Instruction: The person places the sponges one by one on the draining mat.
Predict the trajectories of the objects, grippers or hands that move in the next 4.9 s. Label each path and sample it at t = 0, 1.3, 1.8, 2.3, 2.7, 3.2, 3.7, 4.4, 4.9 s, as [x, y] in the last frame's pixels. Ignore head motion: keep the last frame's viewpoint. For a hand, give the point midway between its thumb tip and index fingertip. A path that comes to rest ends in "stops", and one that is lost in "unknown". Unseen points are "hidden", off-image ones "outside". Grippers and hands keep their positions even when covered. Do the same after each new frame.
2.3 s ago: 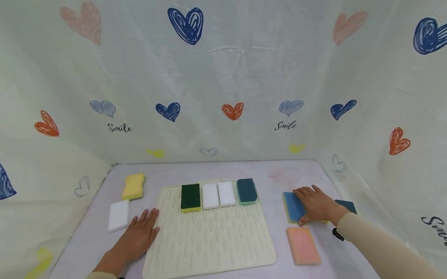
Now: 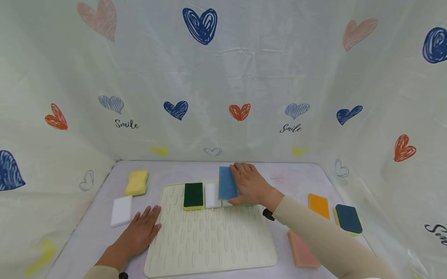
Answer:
light blue sponge: [228, 183] [168, 193] [171, 196] stops
right hand: [228, 185] [166, 195] [169, 198] [170, 199] [170, 199] [170, 198] [168, 192] [185, 188] [218, 184]

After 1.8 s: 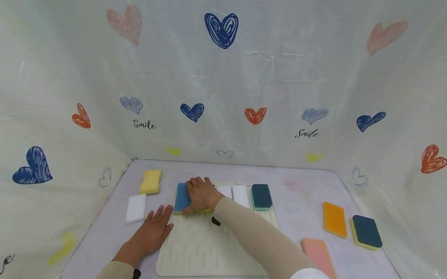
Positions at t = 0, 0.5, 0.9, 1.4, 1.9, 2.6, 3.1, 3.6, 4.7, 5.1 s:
orange sponge: [335, 219] [335, 219] [335, 219] [335, 219] [335, 219] [335, 219] [335, 219] [335, 219] [335, 219] [345, 216]
right hand: [182, 199] [182, 200] [182, 199] [182, 199] [181, 192] [198, 189] [230, 187] [278, 186] [340, 216] [340, 220]

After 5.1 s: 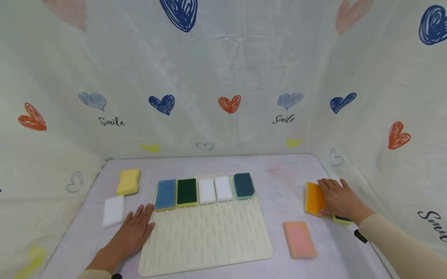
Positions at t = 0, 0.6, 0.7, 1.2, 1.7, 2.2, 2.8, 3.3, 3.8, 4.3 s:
orange sponge: [316, 199] [316, 199] [316, 199] [314, 199] [301, 190] [282, 195] [264, 210] [254, 220] [252, 222] [251, 222]
right hand: [319, 201] [319, 203] [319, 203] [318, 202] [304, 192] [284, 197] [265, 211] [253, 220] stops

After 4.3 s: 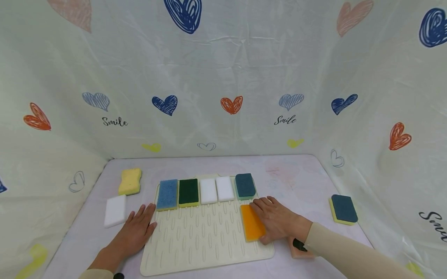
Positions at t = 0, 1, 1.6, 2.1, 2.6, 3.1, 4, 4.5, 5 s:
dark blue and yellow sponge: [344, 209] [344, 209] [344, 209] [344, 209] [344, 209] [347, 209] [349, 209] [339, 204] [316, 195]
right hand: [253, 223] [252, 224] [253, 217] [289, 201] [344, 208] [350, 211] [351, 215] [342, 206] [317, 195]

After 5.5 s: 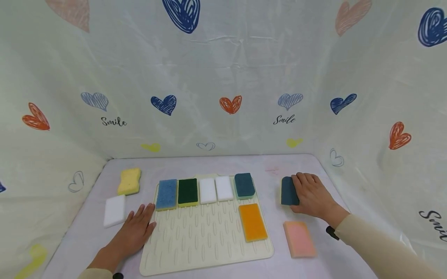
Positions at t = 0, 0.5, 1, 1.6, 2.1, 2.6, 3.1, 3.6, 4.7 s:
dark blue and yellow sponge: [291, 191] [270, 192] [245, 204] [229, 224] stops
right hand: [292, 193] [269, 195] [244, 206] [227, 226] [226, 227] [226, 226] [227, 226] [228, 226] [245, 216]

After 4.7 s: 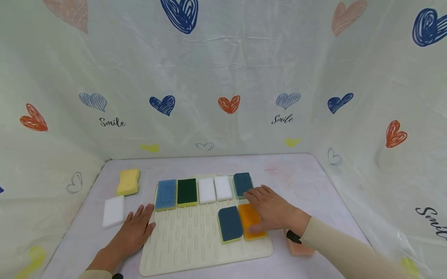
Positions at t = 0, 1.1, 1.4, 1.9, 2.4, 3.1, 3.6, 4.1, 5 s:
pink sponge: [299, 248] [299, 237] [296, 224] [288, 216] [289, 204] [259, 191] [223, 198] [205, 220] [207, 227]
right hand: [245, 215] [300, 239] [299, 227] [292, 215] [290, 206] [258, 194] [223, 200] [203, 221] [207, 229]

